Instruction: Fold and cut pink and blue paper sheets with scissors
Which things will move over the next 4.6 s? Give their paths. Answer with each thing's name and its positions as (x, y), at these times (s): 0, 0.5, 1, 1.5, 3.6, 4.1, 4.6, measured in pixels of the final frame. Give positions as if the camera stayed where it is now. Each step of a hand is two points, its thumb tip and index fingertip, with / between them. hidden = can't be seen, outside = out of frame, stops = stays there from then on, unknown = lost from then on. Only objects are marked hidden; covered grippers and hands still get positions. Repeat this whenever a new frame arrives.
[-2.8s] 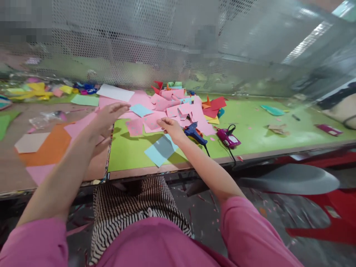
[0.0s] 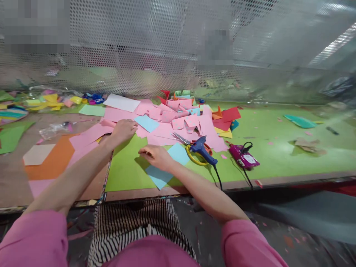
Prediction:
large pink paper sheet: (123, 115) (128, 115) (135, 113) (135, 115) (120, 192) (111, 184) (116, 183)
light blue rectangular paper: (166, 168) (166, 168) (166, 168) (166, 168) (166, 168) (180, 138) (205, 134)
small light blue paper square: (146, 123) (146, 123) (150, 108) (153, 97) (148, 129) stops
left hand: (135, 126)/(137, 127) (118, 117)/(117, 115) (119, 106)/(113, 108) (128, 106)/(118, 113) (99, 203)/(101, 198) (101, 199)/(100, 194) (123, 192)/(124, 191)
right hand: (141, 154)/(139, 156) (140, 157)/(138, 159) (141, 155)/(138, 157) (141, 156)/(138, 157) (166, 186)/(167, 174) (192, 137)/(186, 136) (200, 124)/(196, 119)

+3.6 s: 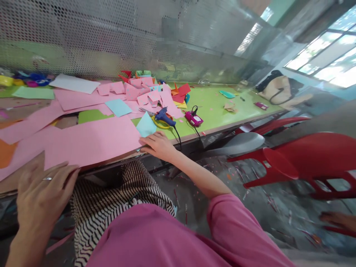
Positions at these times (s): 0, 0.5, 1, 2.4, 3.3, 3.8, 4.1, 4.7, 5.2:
large pink paper sheet: (93, 142) (83, 141) (95, 132) (118, 136) (114, 138) (115, 138) (114, 137) (114, 136) (120, 134)
light blue rectangular paper: (146, 125) (146, 107) (168, 102) stops
left hand: (75, 172)/(76, 168) (76, 169)/(74, 166) (99, 157)/(100, 158) (89, 154)/(85, 159) (88, 171)/(76, 160) (81, 165)/(83, 165) (79, 161)/(79, 165) (79, 157)/(76, 161) (114, 157)/(110, 145)
right hand: (141, 148)/(140, 140) (155, 102)/(151, 102) (160, 91)/(157, 88) (135, 137)/(145, 141) (142, 138)/(145, 137) (137, 142)/(147, 144) (133, 137)/(147, 140) (135, 135)/(142, 137) (134, 135)/(142, 137)

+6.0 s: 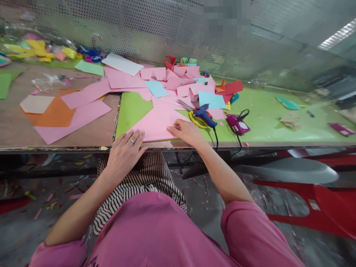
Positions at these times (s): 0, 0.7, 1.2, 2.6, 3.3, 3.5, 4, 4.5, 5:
large pink paper sheet: (158, 124) (160, 124) (161, 125) (159, 124) (164, 132) (167, 132) (180, 136) (182, 137) (183, 147)
left hand: (146, 145)/(146, 133) (145, 145)/(146, 135) (144, 147)/(145, 136) (131, 148)/(129, 135) (158, 142)/(159, 139) (171, 133)/(173, 131) (201, 141)/(194, 139) (210, 150)/(207, 148) (207, 141)/(195, 141)
right hand: (168, 128)/(175, 130) (150, 156)/(148, 140) (161, 158)/(162, 140) (174, 147)/(177, 137) (172, 137)/(167, 134) (175, 134)/(172, 135) (189, 143)/(183, 137) (191, 145)/(184, 142) (192, 153)/(186, 152)

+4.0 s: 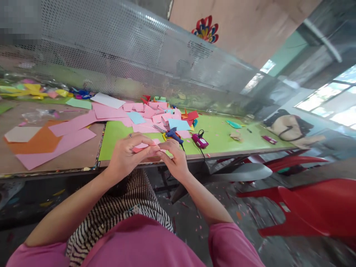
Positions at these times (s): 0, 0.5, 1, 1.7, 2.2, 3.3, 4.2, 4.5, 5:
large pink paper sheet: (148, 146) (149, 147) (149, 152) (158, 146) (170, 158) (121, 140) (118, 141) stops
left hand: (157, 146)/(155, 146) (163, 151)/(163, 151) (158, 144)/(153, 146) (169, 155)/(167, 153) (160, 159)/(170, 156) (113, 156)/(116, 153) (108, 156)/(110, 150) (108, 157)/(110, 154) (108, 157)/(113, 154)
right hand: (155, 151)/(153, 149) (158, 153)/(154, 152) (157, 158)/(155, 159) (172, 157)/(174, 155) (186, 171)/(185, 168) (155, 159)/(155, 159) (144, 161)/(141, 154) stops

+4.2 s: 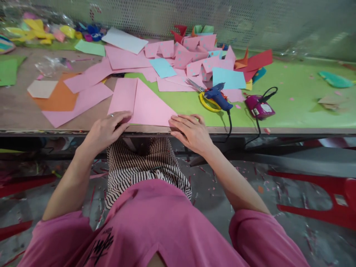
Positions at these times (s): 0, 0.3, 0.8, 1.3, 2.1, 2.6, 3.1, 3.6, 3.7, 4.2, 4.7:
left hand: (129, 123)/(132, 115) (129, 123)/(132, 119) (129, 124)/(135, 119) (129, 124)/(134, 121) (129, 123)/(133, 118) (147, 119)/(151, 108) (153, 110)/(153, 110) (153, 111)/(157, 107) (153, 111)/(156, 108) (153, 111)/(157, 105) (158, 122)/(155, 106)
right hand: (171, 132)/(168, 122) (169, 132)/(167, 120) (168, 133)/(168, 121) (164, 135)/(164, 117) (151, 135)/(149, 120) (150, 137)/(149, 121) (148, 139)/(147, 121) (184, 132)/(183, 121) (182, 133)/(182, 119) (180, 134)/(178, 122) (185, 137)/(185, 123)

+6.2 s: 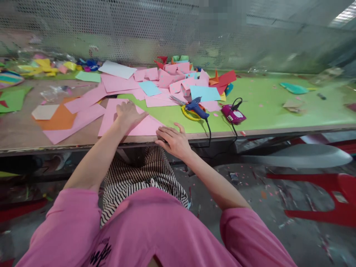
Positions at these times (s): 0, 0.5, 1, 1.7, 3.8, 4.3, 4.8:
large pink paper sheet: (129, 119) (135, 120) (127, 119) (128, 120) (132, 126) (139, 94) (149, 132)
left hand: (147, 111)/(131, 106) (137, 103)/(130, 99) (145, 115)/(139, 106) (145, 116)/(139, 106) unknown
right hand: (155, 141)/(155, 133) (155, 141)/(155, 133) (140, 119)/(145, 113) (165, 139)/(165, 128) (159, 110)/(163, 116) (171, 87)/(175, 96) (177, 126)/(171, 128)

